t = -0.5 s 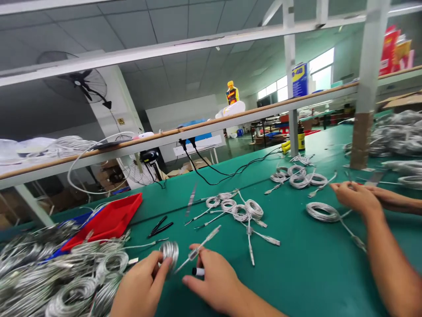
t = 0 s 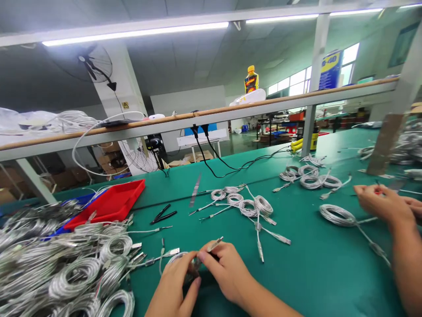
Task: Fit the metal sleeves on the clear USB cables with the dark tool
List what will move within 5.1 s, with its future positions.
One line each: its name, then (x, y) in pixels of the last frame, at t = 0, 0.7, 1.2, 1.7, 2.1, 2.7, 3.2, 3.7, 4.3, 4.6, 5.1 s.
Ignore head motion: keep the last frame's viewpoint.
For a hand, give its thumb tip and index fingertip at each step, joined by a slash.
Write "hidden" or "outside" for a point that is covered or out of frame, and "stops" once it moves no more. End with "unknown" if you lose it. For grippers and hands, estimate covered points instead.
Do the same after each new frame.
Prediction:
coiled clear USB cable: (187, 262) (191, 282) (199, 295) (199, 296) (199, 296) (197, 293) (200, 290) (199, 296) (199, 298) (199, 301) (199, 302)
dark cylindrical tool: (210, 256) (197, 269) (196, 285) (196, 287) (199, 283) (198, 282) (203, 280) (195, 283) (196, 286) (195, 288) (194, 293)
left hand: (195, 274)/(201, 261) (178, 287)/(185, 297) (183, 295)/(189, 314) (181, 296)/outside (180, 296)/outside (182, 292)/(189, 315) (179, 294)/(188, 312) (179, 294)/(189, 316) (183, 292)/outside (185, 296)/outside (182, 302)/outside
right hand: (199, 253)/(196, 267) (195, 276)/(186, 271) (188, 298)/(192, 303) (191, 294)/(194, 305) (189, 299)/(190, 293) (184, 298)/(201, 298) (189, 292)/(205, 297) (180, 299)/(198, 301) (184, 297)/(191, 306) (182, 304)/(187, 308) (182, 304)/outside

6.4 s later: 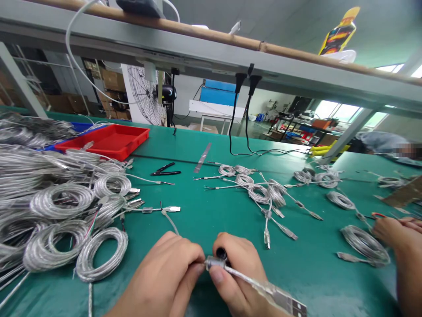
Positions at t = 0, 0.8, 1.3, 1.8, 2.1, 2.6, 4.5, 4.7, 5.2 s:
coiled clear USB cable: (215, 263) (215, 259) (220, 271) (221, 275) (230, 257) (215, 267) (224, 277) (225, 278) (219, 280)
dark cylindrical tool: (222, 254) (220, 248) (215, 257) (216, 263) (221, 246) (221, 255) (215, 263) stops
left hand: (194, 258)/(200, 272) (197, 258)/(203, 274) (198, 266)/(205, 287) (203, 268)/(206, 288) (197, 260)/(215, 242) (195, 262)/(200, 277) (198, 266)/(198, 294) (199, 265)/(196, 292) (204, 270)/(207, 286)
right hand: (212, 268)/(216, 266) (213, 253)/(214, 266) (202, 274)/(211, 272) (200, 275)/(219, 280) (209, 242)/(219, 266) (209, 284)/(215, 273) (205, 281)/(217, 281) (205, 283)/(217, 283) (200, 298)/(210, 278)

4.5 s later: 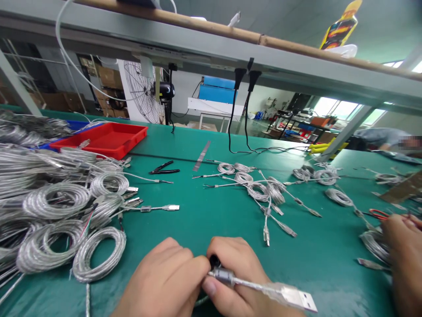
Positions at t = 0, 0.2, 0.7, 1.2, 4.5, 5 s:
left hand: (197, 265)/(197, 293) (199, 264)/(195, 291) (203, 270)/(206, 285) (196, 262)/(205, 281) (194, 180)/(195, 177) (284, 204)/(284, 195)
right hand: (204, 281)/(216, 279) (205, 283)/(216, 281) (199, 299)/(209, 277) (205, 273)/(212, 274) unknown

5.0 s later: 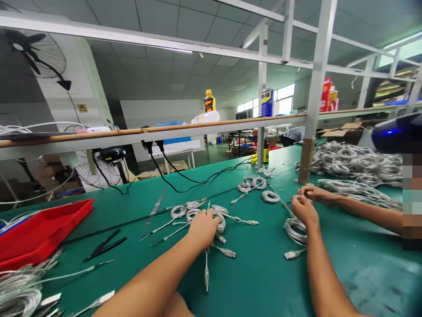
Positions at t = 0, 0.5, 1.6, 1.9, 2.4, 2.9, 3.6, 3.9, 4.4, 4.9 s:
coiled clear USB cable: (216, 223) (118, 245) outside outside outside outside outside outside outside outside
dark cylindrical tool: hidden hidden (119, 308) outside outside outside outside outside outside outside
left hand: (218, 229)/(217, 219) (118, 254)/(120, 249) outside outside outside outside outside outside outside outside
right hand: (281, 186)/(282, 183) (169, 260)/(173, 252) outside/(104, 316) outside outside outside outside outside outside outside

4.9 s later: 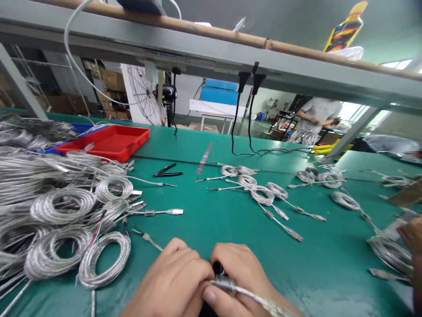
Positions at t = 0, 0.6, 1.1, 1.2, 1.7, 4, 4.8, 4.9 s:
coiled clear USB cable: (225, 284) (217, 279) (217, 281) (218, 282) (219, 276) (225, 287) (222, 283) (218, 276)
dark cylindrical tool: (218, 269) (222, 264) (221, 268) (221, 270) (224, 263) (222, 271) (223, 265) (224, 262)
left hand: (197, 274)/(206, 294) (196, 270)/(202, 286) stops
right hand: (206, 283)/(208, 289) (208, 288)/(209, 277) (205, 279)/(211, 282) (205, 280)/(212, 283) (217, 264)/(214, 276) (207, 292)/(223, 286) (205, 289)/(218, 281) (209, 285)/(216, 281)

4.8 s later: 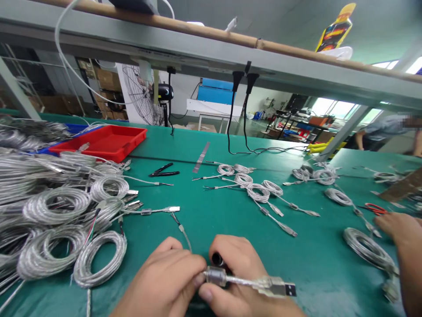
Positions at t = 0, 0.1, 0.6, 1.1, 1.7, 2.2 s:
coiled clear USB cable: (216, 276) (212, 270) (214, 281) (211, 257) (220, 282) (223, 284)
dark cylindrical tool: (217, 260) (218, 257) (219, 268) (217, 243) (218, 265) (217, 269)
left hand: (198, 267)/(198, 291) (201, 264)/(200, 288) (202, 267)/(210, 283) (194, 263)/(207, 252) unknown
right hand: (198, 282)/(213, 275) (203, 278)/(210, 275) (201, 282)/(204, 286) (211, 239)/(212, 262) (195, 298)/(212, 284) (203, 280)/(201, 286)

